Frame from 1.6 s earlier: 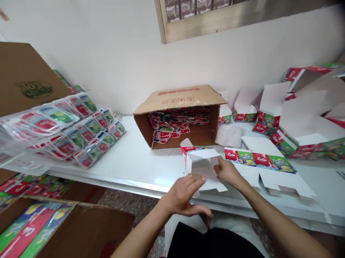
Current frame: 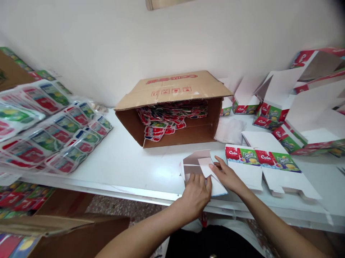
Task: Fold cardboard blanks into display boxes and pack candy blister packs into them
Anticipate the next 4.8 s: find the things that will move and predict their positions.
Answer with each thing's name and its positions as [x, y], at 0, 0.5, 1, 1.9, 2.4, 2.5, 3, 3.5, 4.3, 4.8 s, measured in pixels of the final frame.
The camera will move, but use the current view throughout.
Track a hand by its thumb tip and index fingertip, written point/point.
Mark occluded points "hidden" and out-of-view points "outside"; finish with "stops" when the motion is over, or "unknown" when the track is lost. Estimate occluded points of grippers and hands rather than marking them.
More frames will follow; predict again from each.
Cola and Sprite printed cardboard display box: [203, 174] [202, 175] [200, 176] [201, 183] [208, 193] [208, 192] [206, 193] [206, 191] [200, 185] [194, 162]
left hand: [209, 193]/[210, 176] [209, 194]/[209, 179] [212, 200]/[209, 179] [188, 174]/[182, 161] [196, 183]/[185, 161] [200, 193]/[183, 167] [206, 209]/[184, 174] [204, 208]/[183, 173] [186, 200]/[181, 185] [191, 209]/[173, 187]
right hand: [211, 165]/[213, 157] [209, 166]/[209, 158] [209, 169]/[208, 158] [210, 177]/[211, 163] [205, 174]/[199, 165] [203, 177]/[199, 168] [203, 180]/[200, 170] [202, 178]/[204, 163] [208, 197]/[197, 187] [227, 195]/[221, 188]

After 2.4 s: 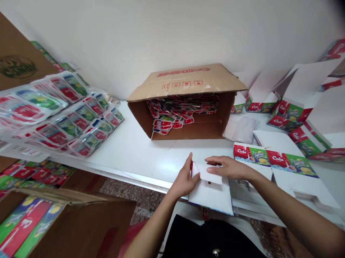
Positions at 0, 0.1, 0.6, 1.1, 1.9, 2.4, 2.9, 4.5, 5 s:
Cola and Sprite printed cardboard display box: [211, 186] [211, 186] [209, 186] [209, 185] [204, 178] [199, 155] [194, 165] [241, 84] [248, 87]
left hand: [200, 175]/[191, 154] [203, 185]/[188, 159] [208, 200]/[189, 166] [207, 200]/[188, 165] [190, 189]/[185, 175] [194, 199]/[178, 177] [182, 166]/[186, 166] [202, 178]/[206, 170] [213, 176]/[212, 171]
right hand: [209, 167]/[205, 159] [207, 170]/[204, 162] [207, 173]/[205, 164] [206, 172]/[210, 157] [211, 188]/[201, 178] [231, 190]/[225, 183] [220, 188]/[213, 174] [240, 96]/[244, 88] [246, 186]/[251, 165]

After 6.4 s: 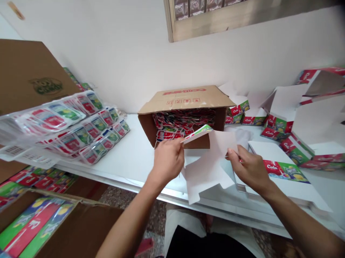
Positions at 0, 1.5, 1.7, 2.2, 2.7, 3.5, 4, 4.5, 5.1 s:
Cola and Sprite printed cardboard display box: [208, 159] [214, 163] [206, 167] [202, 166] [203, 166] [211, 165] [213, 165] [213, 165] [209, 166]
left hand: [184, 147]/[189, 146] [200, 180]/[202, 177] [205, 184]/[199, 170] [202, 170]/[197, 150] [203, 176]/[203, 160] [201, 176]/[201, 163] [213, 186]/[213, 172] [211, 184]/[215, 173] [215, 193]/[220, 183]
right hand: [230, 152]/[229, 157] [242, 154]/[246, 160] [235, 164]/[236, 165] [226, 160]/[228, 166] [229, 168]/[222, 169] [223, 174]/[228, 164] [239, 168]/[238, 160] [218, 160]/[220, 156] [218, 164]/[222, 157]

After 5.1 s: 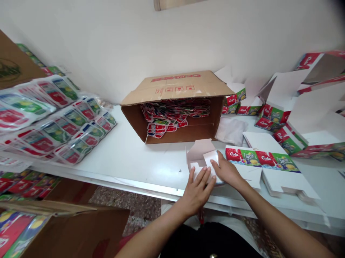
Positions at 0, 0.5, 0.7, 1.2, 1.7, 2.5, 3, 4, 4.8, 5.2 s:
Cola and Sprite printed cardboard display box: [204, 163] [203, 173] [204, 172] [206, 182] [203, 183] [203, 190] [221, 199] [257, 78] [259, 80] [259, 80]
Cola and Sprite printed cardboard display box: [263, 160] [263, 160] [263, 160] [263, 160] [263, 160] [263, 160] [263, 160] [263, 160] [256, 168] [222, 174]
left hand: [210, 191]/[215, 181] [192, 165]/[186, 154] [191, 166]/[187, 155] [191, 169]/[185, 157] [202, 196]/[184, 166] [200, 195]/[184, 172] [202, 199]/[192, 170] [201, 181]/[199, 175] [222, 191]/[216, 171] [215, 163]/[211, 148]
right hand: [212, 159]/[217, 151] [211, 165]/[215, 157] [212, 166]/[216, 158] [205, 166]/[201, 157] [205, 172]/[203, 159] [200, 180]/[202, 163] [232, 171]/[222, 173] [268, 79]/[277, 75] [240, 178]/[232, 168] [219, 147]/[218, 156]

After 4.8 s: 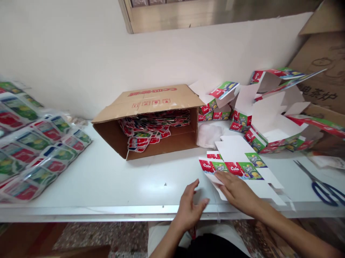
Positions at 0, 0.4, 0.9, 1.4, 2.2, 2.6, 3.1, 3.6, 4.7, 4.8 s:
Cola and Sprite printed cardboard display box: [232, 171] [197, 183] [187, 185] [193, 173] [190, 178] [188, 176] [187, 179] [187, 182] [190, 191] [191, 191]
left hand: [206, 200]/[199, 180] [192, 174]/[189, 159] [159, 177]/[172, 162] [181, 156]/[178, 146] [196, 203]/[200, 188] [196, 203]/[199, 189] [166, 180]/[159, 172] [175, 177]/[170, 166] [187, 204]/[172, 174] [186, 203]/[171, 176]
right hand: [221, 184]/[213, 174] [191, 158]/[194, 167] [202, 164]/[206, 168] [208, 167]/[205, 165] [202, 167]/[199, 164] [195, 168]/[198, 165] [195, 173]/[197, 166] [197, 179]/[200, 171] [190, 179]/[189, 166] [190, 179]/[190, 166]

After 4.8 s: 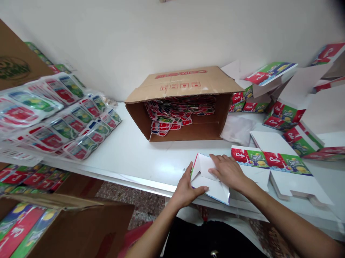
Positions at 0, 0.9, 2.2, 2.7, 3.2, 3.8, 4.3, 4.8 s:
Cola and Sprite printed cardboard display box: [211, 179] [211, 183] [207, 160] [339, 34] [344, 54] stops
Cola and Sprite printed cardboard display box: [272, 162] [272, 162] [272, 162] [272, 162] [272, 162] [270, 162] [260, 159] [219, 140]
left hand: [206, 189]/[192, 162] [203, 185]/[196, 174] [203, 175]/[191, 160] [195, 177]/[190, 166] [196, 179]/[196, 170] [211, 183]/[210, 177] [230, 165]/[230, 168] [198, 152]/[208, 140]
right hand: [211, 168]/[211, 156] [206, 169]/[212, 150] [227, 174]/[227, 172] [338, 87]/[337, 89] [282, 118]/[277, 112] [250, 181]/[251, 162] [240, 177]/[238, 163] [239, 141]/[232, 138]

